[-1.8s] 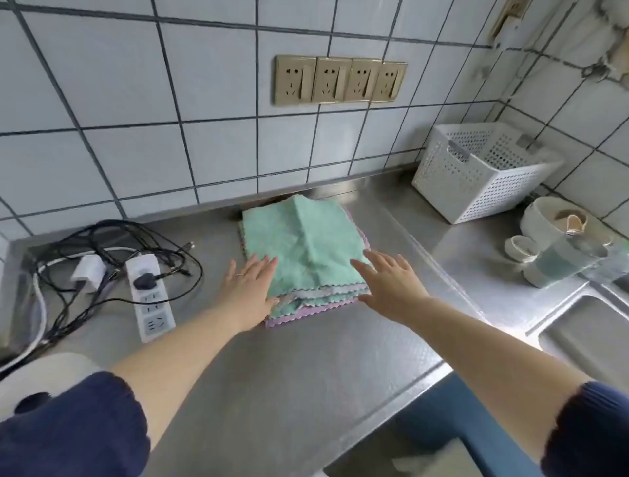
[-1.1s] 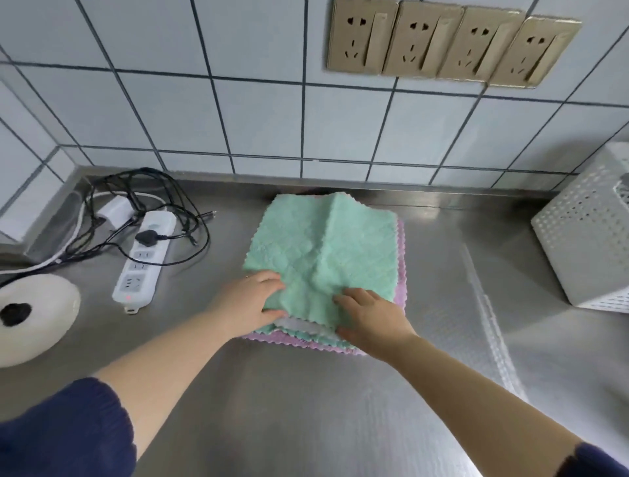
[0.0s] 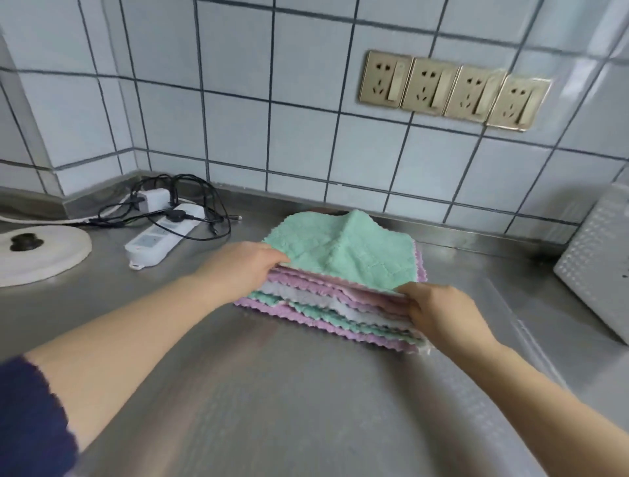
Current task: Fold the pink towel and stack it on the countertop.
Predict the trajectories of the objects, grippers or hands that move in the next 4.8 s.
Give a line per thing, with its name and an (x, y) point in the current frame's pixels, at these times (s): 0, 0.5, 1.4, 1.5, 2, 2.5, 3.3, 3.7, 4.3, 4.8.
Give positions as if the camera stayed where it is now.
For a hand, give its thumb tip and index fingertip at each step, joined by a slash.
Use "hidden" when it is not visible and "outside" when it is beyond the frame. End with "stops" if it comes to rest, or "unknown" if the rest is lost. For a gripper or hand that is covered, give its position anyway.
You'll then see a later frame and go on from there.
pink and green two-sided towel: (341, 252) (360, 338) (366, 432) (367, 429) (363, 412) (365, 414) (363, 431) (361, 432) (363, 475) (328, 451)
left hand: (264, 260)/(291, 255) (274, 336)/(296, 332) (274, 367)/(282, 343) (278, 357)/(282, 338) (288, 345)/(285, 316) (362, 415)/(362, 362) outside outside outside outside/(278, 434)
right hand: (413, 299)/(401, 297) (500, 388)/(495, 396) (492, 403)/(507, 423) (491, 398)/(508, 419) (478, 385)/(480, 379) (375, 436)/(374, 376) (504, 417)/(487, 383) (528, 442)/(500, 401) (527, 472)/(518, 401) (349, 374)/(366, 389)

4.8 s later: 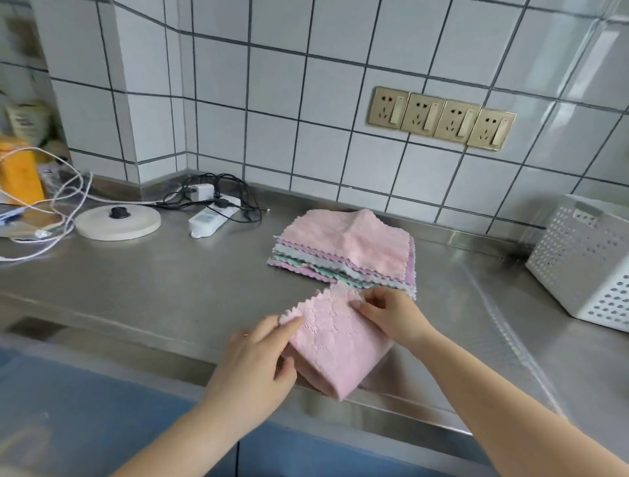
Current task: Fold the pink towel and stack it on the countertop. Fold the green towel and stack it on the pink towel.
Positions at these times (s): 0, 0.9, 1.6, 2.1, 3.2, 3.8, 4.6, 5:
pink and green two-sided towel: (336, 339) (330, 333) (327, 334) (333, 341) (501, 320) (488, 318) (501, 321) (501, 321)
green and pink two-sided towel: (348, 241) (348, 241) (348, 241) (348, 241) (348, 241) (348, 241) (348, 234) (348, 227)
left hand: (290, 356)/(308, 316) (321, 357)/(333, 310) (321, 329)/(326, 299) (312, 325)/(309, 299) (469, 318)/(470, 300) (475, 318)/(471, 299) (352, 263)/(351, 250) (324, 245)/(336, 250)
right hand: (351, 300)/(362, 309) (356, 308)/(351, 297) (321, 347)/(322, 309) (355, 365)/(367, 329) (538, 335)/(517, 304) (494, 320)/(495, 303) (382, 269)/(375, 266) (396, 243)/(390, 244)

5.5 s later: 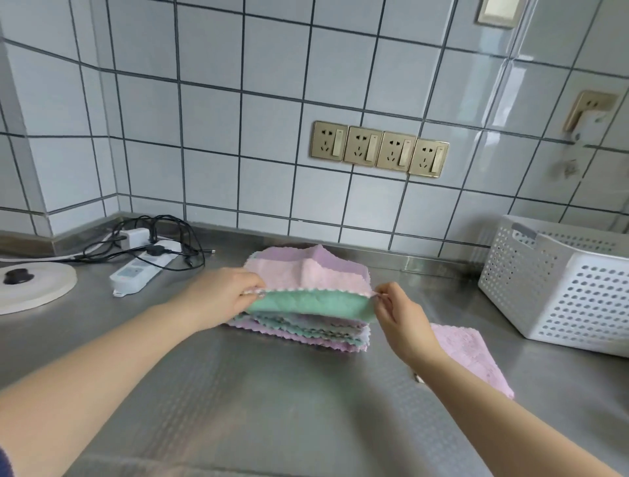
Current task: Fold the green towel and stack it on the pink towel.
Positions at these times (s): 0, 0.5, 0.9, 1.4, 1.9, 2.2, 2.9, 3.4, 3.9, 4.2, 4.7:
green and pink two-sided towel: (310, 288) (291, 439) (290, 410) (292, 400) (296, 400) (293, 395) (299, 401) (288, 403) (292, 409) (302, 406) (267, 408)
left hand: (259, 292)/(264, 288) (233, 445)/(204, 439) (215, 369)/(219, 356) (225, 350)/(208, 332) (227, 345)/(224, 320) (287, 381)/(300, 346) (263, 390)/(262, 351) outside/(394, 462) (345, 422)/(373, 401) (267, 423)/(292, 378) (220, 475)/(214, 418)
right hand: (377, 296)/(373, 297) (374, 430)/(376, 446) (388, 391)/(383, 389) (386, 377)/(391, 384) (385, 369)/(388, 344) (296, 398)/(291, 362) (342, 404)/(350, 365) (397, 394)/(388, 372) (426, 367)/(406, 360) (356, 370)/(347, 368) (285, 364)/(294, 368)

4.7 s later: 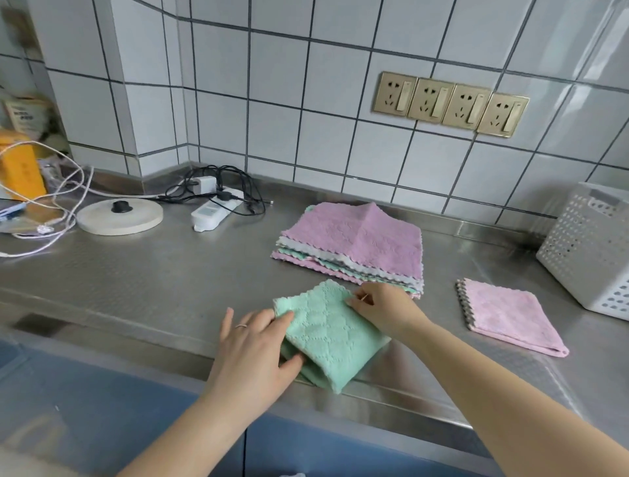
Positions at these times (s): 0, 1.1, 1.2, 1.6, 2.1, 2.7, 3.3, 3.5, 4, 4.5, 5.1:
pink and green two-sided towel: (509, 316) (509, 316) (509, 316) (509, 316) (509, 316) (509, 316) (509, 316) (509, 316) (519, 321) (450, 256) hidden
green and pink two-sided towel: (329, 332) (328, 342) (328, 339) (333, 339) (339, 319) (497, 295) (508, 305) (507, 305) (505, 291) (444, 244) (408, 219)
left hand: (298, 370)/(289, 330) (325, 317)/(335, 282) (322, 322)/(331, 292) (321, 318)/(318, 288) (313, 307)/(319, 293) (468, 294)/(470, 270) (482, 300)/(477, 283) (482, 301)/(469, 282) (484, 288)/(464, 266) (427, 228)/(405, 223) (382, 209)/(374, 207)
right hand: (347, 298)/(354, 303) (331, 330)/(333, 303) (322, 338)/(330, 309) (347, 350)/(363, 316) (362, 324)/(376, 289) (536, 314)/(525, 286) (550, 319)/(535, 300) (544, 316)/(538, 299) (529, 295)/(522, 299) (475, 250)/(466, 245) (439, 205)/(419, 218)

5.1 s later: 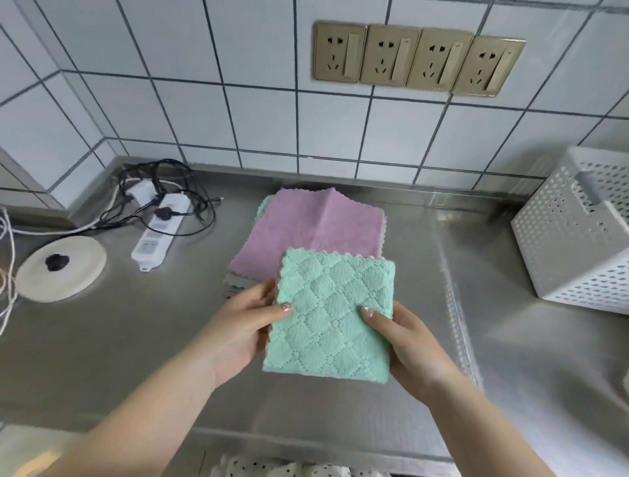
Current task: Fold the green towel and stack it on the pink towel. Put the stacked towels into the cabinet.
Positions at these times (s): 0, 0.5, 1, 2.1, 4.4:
green and pink two-sided towel: (331, 315) (237, 295) (111, 429) hidden hidden
left hand: (299, 316)/(301, 286) (205, 282)/(224, 274) (97, 380)/(153, 366) unknown
right hand: (360, 309)/(348, 298) (257, 290)/(261, 281) (109, 468)/(148, 431) unknown

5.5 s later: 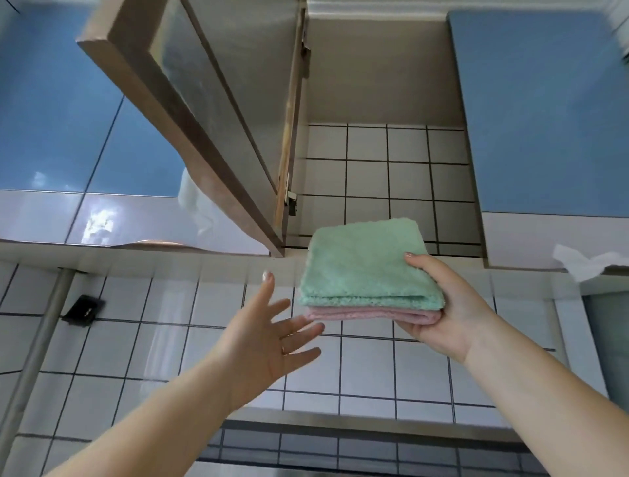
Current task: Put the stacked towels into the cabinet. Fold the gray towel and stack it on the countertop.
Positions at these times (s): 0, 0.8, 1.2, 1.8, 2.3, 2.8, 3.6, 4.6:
pink and green two-sided towel: (371, 315) (355, 229) (344, 244) (336, 246) hidden hidden hidden hidden
green and pink two-sided towel: (369, 264) (358, 219) (349, 237) (338, 240) (337, 245) (352, 249) hidden hidden
left hand: (276, 273)/(297, 295) (342, 209)/(342, 213) (345, 226)/(319, 208) (301, 230)/(309, 234) (304, 238)/(311, 239) (339, 260)/(344, 242) unknown
right hand: (397, 255)/(385, 260) (379, 233)/(374, 215) (383, 242)/(370, 240) (368, 241)/(361, 244) (362, 236)/(360, 243) (367, 262)/(359, 251) unknown

